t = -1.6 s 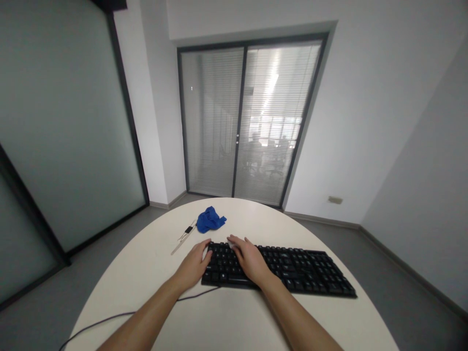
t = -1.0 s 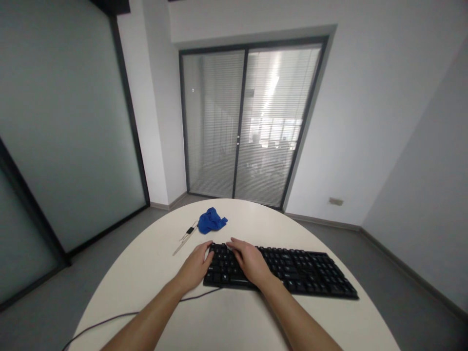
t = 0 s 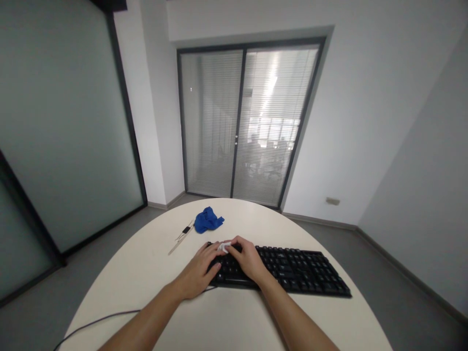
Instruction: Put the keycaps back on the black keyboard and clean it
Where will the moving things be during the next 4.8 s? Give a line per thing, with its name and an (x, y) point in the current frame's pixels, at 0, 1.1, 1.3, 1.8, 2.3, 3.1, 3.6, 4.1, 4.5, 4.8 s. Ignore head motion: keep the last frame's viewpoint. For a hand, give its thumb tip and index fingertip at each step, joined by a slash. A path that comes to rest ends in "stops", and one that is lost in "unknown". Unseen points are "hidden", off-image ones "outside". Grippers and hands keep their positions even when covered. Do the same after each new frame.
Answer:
white cleaning wipe: (224, 248) (214, 250) (215, 251) (210, 257) (209, 252) (214, 269) (219, 274) stops
black keyboard: (275, 269) (275, 269) (275, 269) (275, 269) (275, 269) (275, 269) (275, 269) (273, 267) (271, 263) (269, 260)
left hand: (219, 264)/(227, 255) (207, 247)/(211, 247) (207, 249)/(212, 249) (205, 258)/(212, 252) (206, 255)/(212, 251) (206, 271)/(214, 268) (210, 279)/(220, 278) (209, 271)/(219, 269) stops
right hand: (226, 246)/(227, 248) (221, 260)/(215, 257) (221, 260)/(215, 257) (220, 261)/(216, 257) (220, 258)/(217, 255) (222, 258)/(217, 254) (221, 258)/(219, 253) (238, 276)/(238, 248) stops

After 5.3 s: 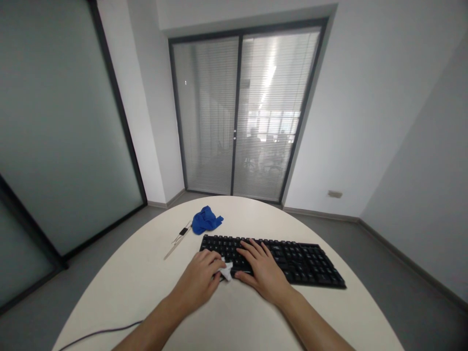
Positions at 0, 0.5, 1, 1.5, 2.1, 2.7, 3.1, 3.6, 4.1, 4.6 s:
white cleaning wipe: (225, 270) (231, 266) (233, 260) (237, 264) (234, 268) (218, 253) (218, 256) (210, 244) (206, 252) (207, 245)
left hand: (218, 272)/(227, 270) (223, 268)/(228, 268) (225, 263)/(232, 262) (229, 267)/(237, 266) (226, 267)/(233, 267) (211, 255)/(218, 254) (211, 256)/(217, 254) (205, 246)/(210, 243) (202, 255)/(207, 252) (203, 245)/(207, 243)

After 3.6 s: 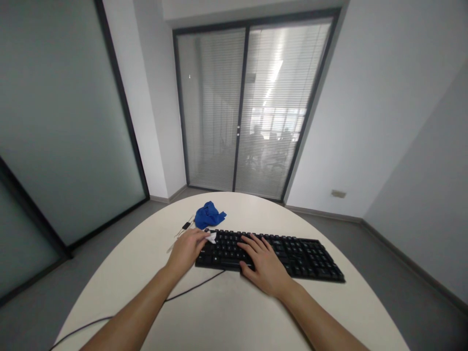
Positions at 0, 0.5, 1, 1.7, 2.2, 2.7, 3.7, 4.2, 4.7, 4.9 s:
white cleaning wipe: (211, 237) (207, 244) (208, 238) (203, 241) (208, 256) (215, 256) (232, 280) (233, 267) (231, 260) (235, 267)
left hand: (205, 238)/(211, 236) (203, 247)/(207, 245) (204, 238)/(208, 236) (201, 243)/(203, 242) (202, 258)/(205, 256) (208, 259)/(211, 259) (227, 277)/(232, 277) (226, 269)/(232, 270) (225, 260)/(232, 259) (230, 265)/(235, 263)

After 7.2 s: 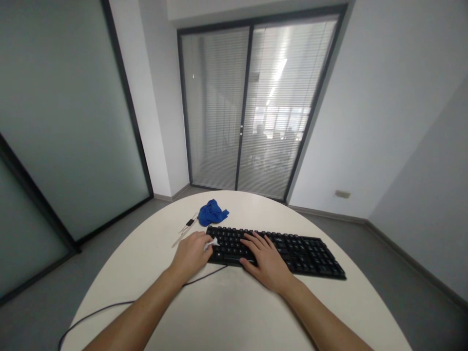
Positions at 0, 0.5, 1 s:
left hand: (209, 244)/(211, 244) (208, 247)/(209, 249) (205, 250)/(206, 253)

